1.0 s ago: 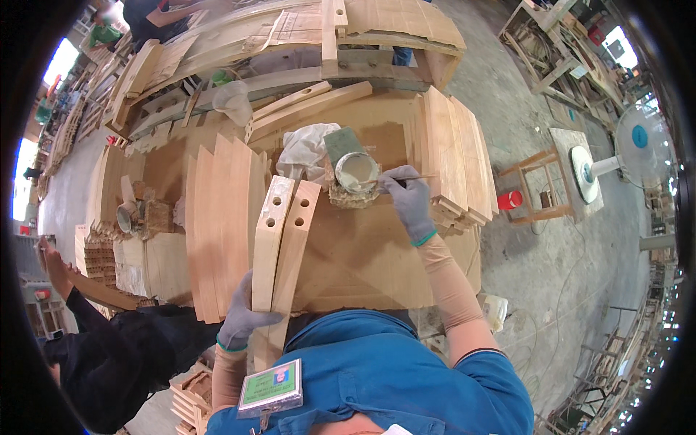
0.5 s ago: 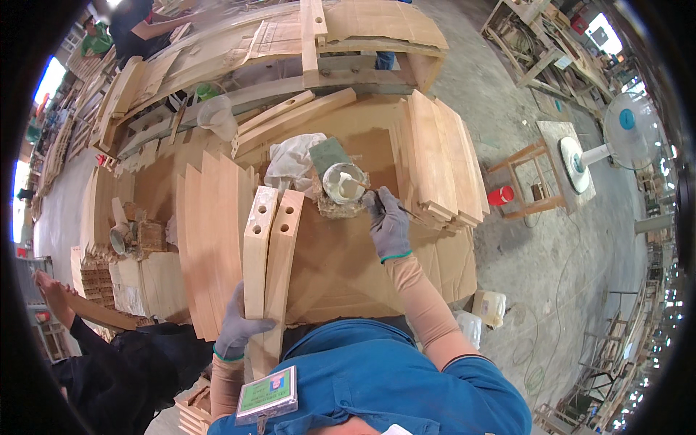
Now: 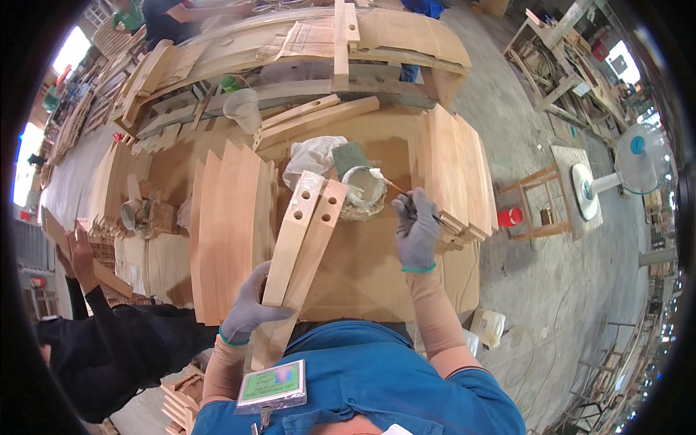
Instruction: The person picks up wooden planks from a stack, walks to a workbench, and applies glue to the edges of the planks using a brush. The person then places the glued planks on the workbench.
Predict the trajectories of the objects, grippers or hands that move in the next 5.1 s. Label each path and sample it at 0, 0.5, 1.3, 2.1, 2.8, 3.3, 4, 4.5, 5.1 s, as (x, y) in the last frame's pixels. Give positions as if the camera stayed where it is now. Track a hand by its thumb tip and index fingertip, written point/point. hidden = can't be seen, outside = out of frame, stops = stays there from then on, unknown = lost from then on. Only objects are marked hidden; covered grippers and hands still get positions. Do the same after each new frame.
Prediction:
pair of wooden planks with drilled holes: (293, 264) (304, 270) (311, 271) (314, 274) (313, 273) (303, 275) (301, 280) (299, 281) (301, 290)
thin glue brush: (408, 196) (405, 215) (408, 246) (423, 171) (426, 157) (423, 266) (436, 232) (442, 239) (419, 250)
left hand: (293, 314)/(283, 264) (299, 327)/(292, 271) (302, 328)/(295, 272) (310, 331)/(301, 276) (309, 332)/(300, 276) (302, 337)/(293, 278) (300, 344)/(292, 283) (298, 344)/(289, 283) (301, 352)/(292, 291)
right hand: (420, 196)/(418, 198) (417, 215)/(420, 221) (406, 252)/(420, 252) (387, 196)/(402, 199) (397, 175)/(414, 179) (408, 260)/(421, 263) (424, 233)/(442, 233) (436, 241)/(450, 243) (416, 252)/(429, 257)

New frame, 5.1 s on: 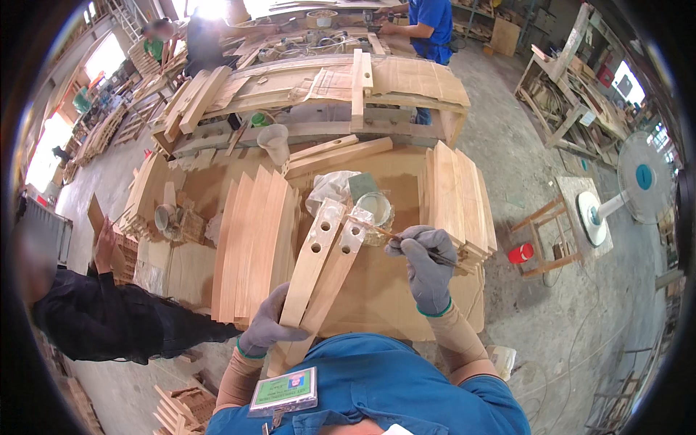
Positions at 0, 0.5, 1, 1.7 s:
pair of wooden planks with drilled holes: (313, 283) (310, 280) (320, 181) (434, 95)
thin glue brush: (410, 243) (422, 233) (388, 280) hidden
left hand: (306, 337)/(305, 285) (306, 333)/(303, 281) (332, 217)/(323, 179) (430, 130)/(433, 126)
right hand: (408, 245)/(418, 248) (416, 238)/(427, 236) (357, 312)/(385, 253) (447, 127)/(441, 125)

